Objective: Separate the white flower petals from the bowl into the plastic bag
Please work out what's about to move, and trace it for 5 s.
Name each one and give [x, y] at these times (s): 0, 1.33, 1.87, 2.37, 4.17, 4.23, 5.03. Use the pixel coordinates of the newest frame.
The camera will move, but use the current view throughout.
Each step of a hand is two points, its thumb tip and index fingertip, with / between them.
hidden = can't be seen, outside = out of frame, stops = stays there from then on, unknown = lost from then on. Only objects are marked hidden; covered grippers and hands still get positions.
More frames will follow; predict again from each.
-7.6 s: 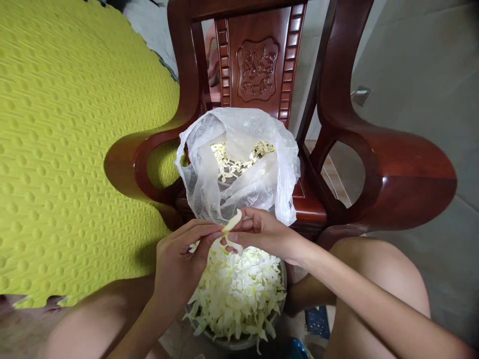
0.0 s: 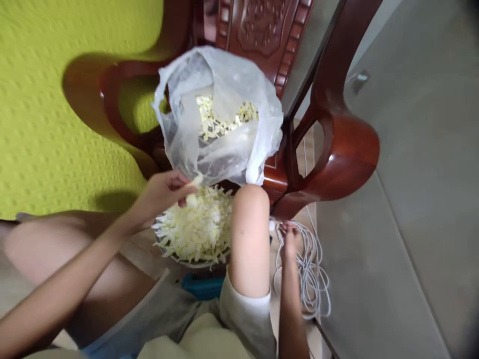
white flower with yellow center: [193, 190] hidden hidden hidden hidden [168, 165] [165, 157]

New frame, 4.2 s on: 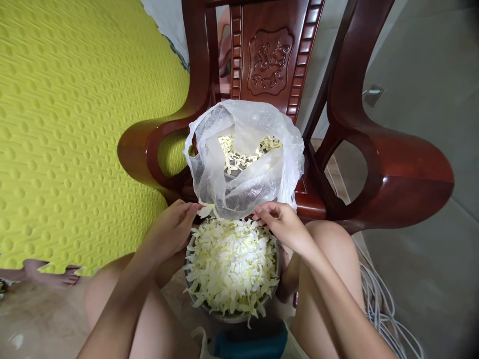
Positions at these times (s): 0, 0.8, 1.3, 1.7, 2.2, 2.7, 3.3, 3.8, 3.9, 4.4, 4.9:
white flower with yellow center: [207, 211] [210, 208] [221, 210] [224, 203] [201, 198] [200, 196] [200, 200] [213, 209] [214, 210] [202, 206] [220, 221]
white flower petal piece: hidden hidden hidden hidden [236, 201] [243, 194] [246, 190] [230, 211] [226, 208] [232, 208] hidden
left hand: [202, 205]/[206, 212] [208, 210]/[209, 185] [216, 211]/[219, 203] [217, 213]/[223, 206] [195, 197]/[197, 197] [200, 198]/[188, 182] [205, 204]/[196, 190] [220, 214]/[206, 203] [222, 216]/[210, 205] [210, 214]/[202, 200] [222, 227]/[218, 210]
right hand: [256, 208]/[253, 219] [214, 205]/[207, 210] [221, 210]/[222, 212] [228, 210]/[236, 210] [236, 209]/[245, 212] [238, 203]/[253, 207] [254, 192]/[247, 189] [235, 209]/[216, 206] [231, 210]/[213, 209] [229, 205]/[232, 214] [235, 222]/[227, 219]

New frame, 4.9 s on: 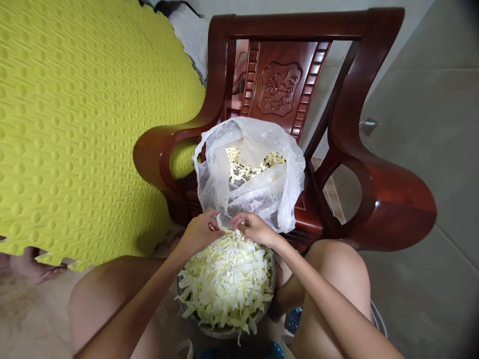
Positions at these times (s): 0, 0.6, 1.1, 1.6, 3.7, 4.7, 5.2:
left hand: [225, 232]/[222, 216] [222, 234]/[222, 218] [232, 230]/[231, 229] [237, 229]/[229, 221] unknown
right hand: [237, 229]/[230, 226] [239, 237]/[232, 232] [247, 226]/[240, 218] [250, 220]/[247, 215] [300, 288]/[307, 287] [301, 299]/[308, 299] [300, 295]/[307, 296]

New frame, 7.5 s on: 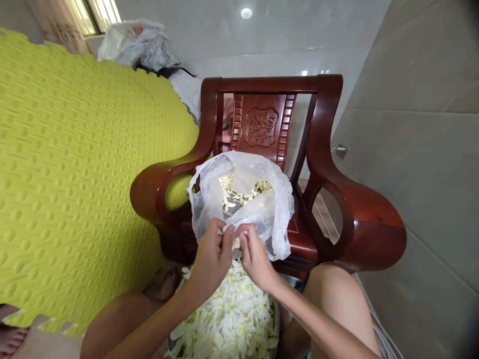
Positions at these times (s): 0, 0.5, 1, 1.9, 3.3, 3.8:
white flower with yellow center: [234, 239] [235, 242] [243, 238] [247, 240] [246, 243] [244, 244]
left hand: [234, 229]/[230, 238] [241, 236]/[235, 244] [237, 245]/[227, 250] [250, 261]/[231, 285] [245, 249]/[249, 262] [246, 255]/[243, 266]
right hand: [241, 237]/[236, 236] [234, 245]/[237, 255] [245, 226]/[247, 231] [242, 244]/[244, 236] [243, 243]/[240, 228] [255, 259]/[244, 247]

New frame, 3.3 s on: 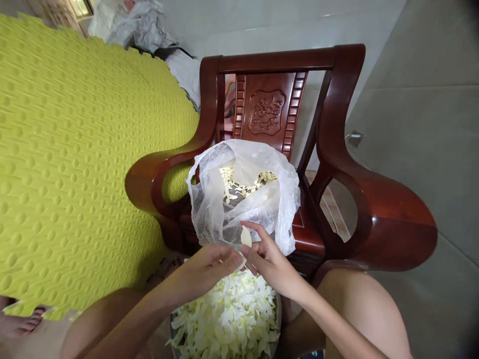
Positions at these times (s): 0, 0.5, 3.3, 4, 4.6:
white flower with yellow center: [245, 242] [242, 244] [228, 227] [157, 216] [203, 224]
left hand: [243, 250]/[248, 264] [244, 257]/[241, 269] [232, 233]/[234, 241] [154, 204]/[157, 216] [205, 228]/[216, 226]
right hand: [241, 244]/[238, 225] [254, 262]/[242, 249] [227, 242]/[231, 245] [253, 194]/[254, 200] [216, 228]/[225, 237]

